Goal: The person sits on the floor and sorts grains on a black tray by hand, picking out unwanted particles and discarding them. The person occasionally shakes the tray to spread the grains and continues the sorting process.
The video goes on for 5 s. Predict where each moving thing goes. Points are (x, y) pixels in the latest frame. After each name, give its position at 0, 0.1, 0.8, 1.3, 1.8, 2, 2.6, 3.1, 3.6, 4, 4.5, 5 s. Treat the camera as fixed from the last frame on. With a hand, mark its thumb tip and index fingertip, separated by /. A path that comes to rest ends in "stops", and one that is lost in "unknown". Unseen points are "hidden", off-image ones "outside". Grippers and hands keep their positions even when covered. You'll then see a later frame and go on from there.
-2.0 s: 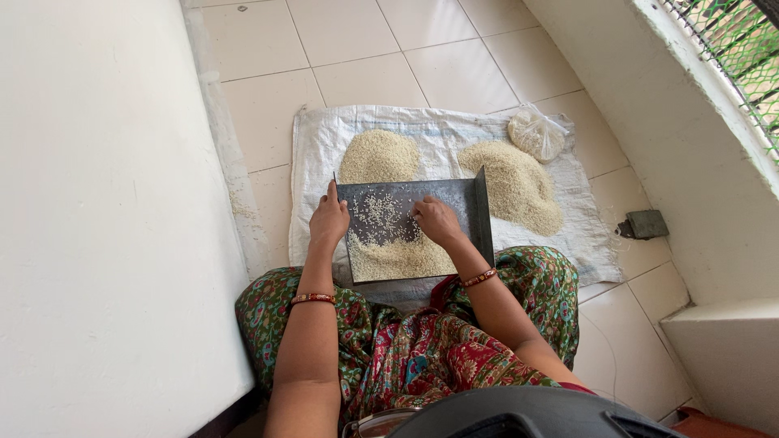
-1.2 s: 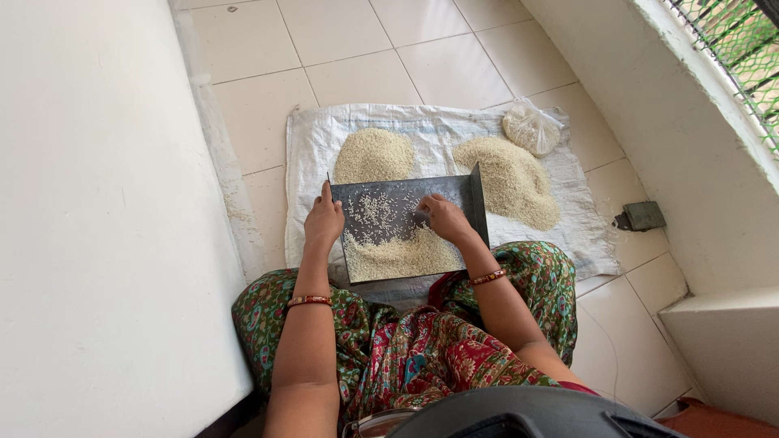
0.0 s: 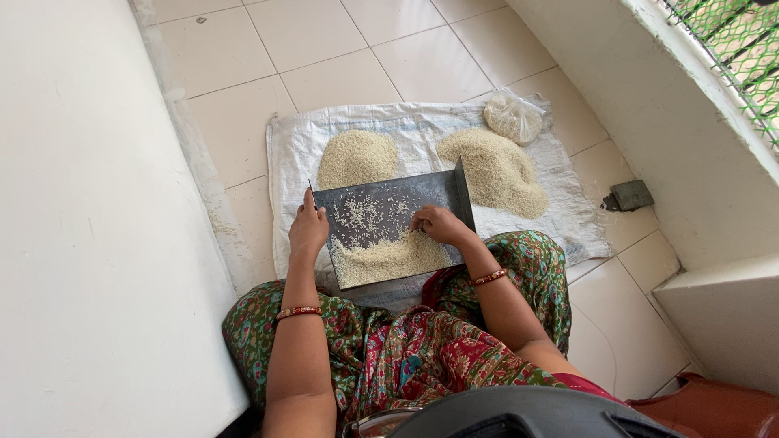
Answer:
right hand: (426, 222)/(415, 227) (422, 222)/(410, 225) (428, 203)/(415, 190) (386, 207)/(380, 201) (406, 191)/(404, 189) (374, 202)/(367, 197) (392, 217)/(397, 220) (342, 201)/(335, 197) (380, 213)/(365, 212) (397, 202)/(387, 203) (406, 214)/(404, 212) (388, 233)/(393, 232)

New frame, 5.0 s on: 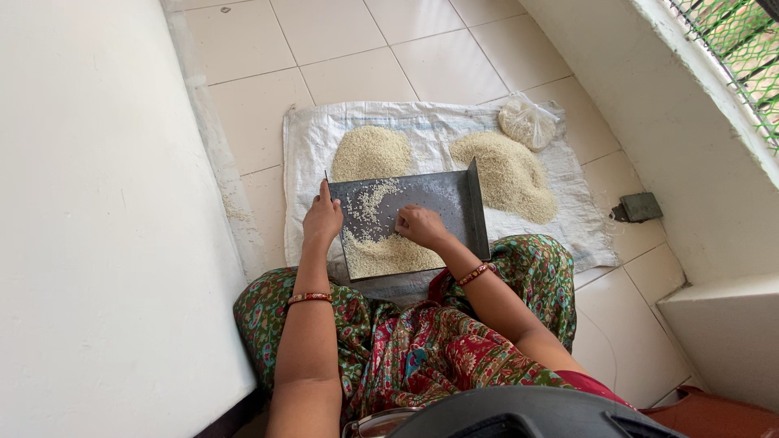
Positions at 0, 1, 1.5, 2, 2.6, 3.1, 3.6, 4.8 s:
small batch of loose white grains: (371, 206) (371, 195) (370, 185) (382, 186) stops
right hand: (401, 227)/(405, 226) (384, 209)/(372, 197) (372, 197)/(361, 188) (361, 249)/(361, 245) (400, 207)/(396, 206) (406, 211)/(401, 211) (419, 241)/(419, 241) (363, 219)/(363, 214)

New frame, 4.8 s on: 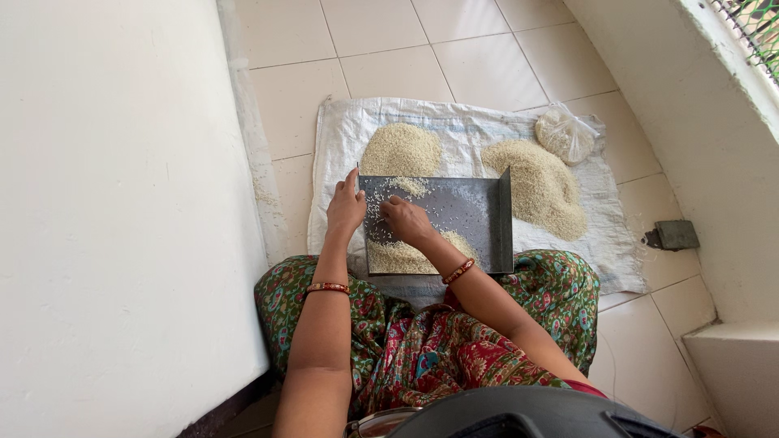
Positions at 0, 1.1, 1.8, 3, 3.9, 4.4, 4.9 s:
left hand: (360, 193)/(353, 169) (301, 169)/(266, 168) (333, 172)/(303, 158) (356, 194)/(353, 181) stops
right hand: (383, 218)/(383, 213) (403, 194)/(395, 195) (431, 214)/(421, 215) (403, 192)/(406, 201) (401, 216)/(408, 219) (425, 209)/(425, 208) (531, 190)/(527, 194)

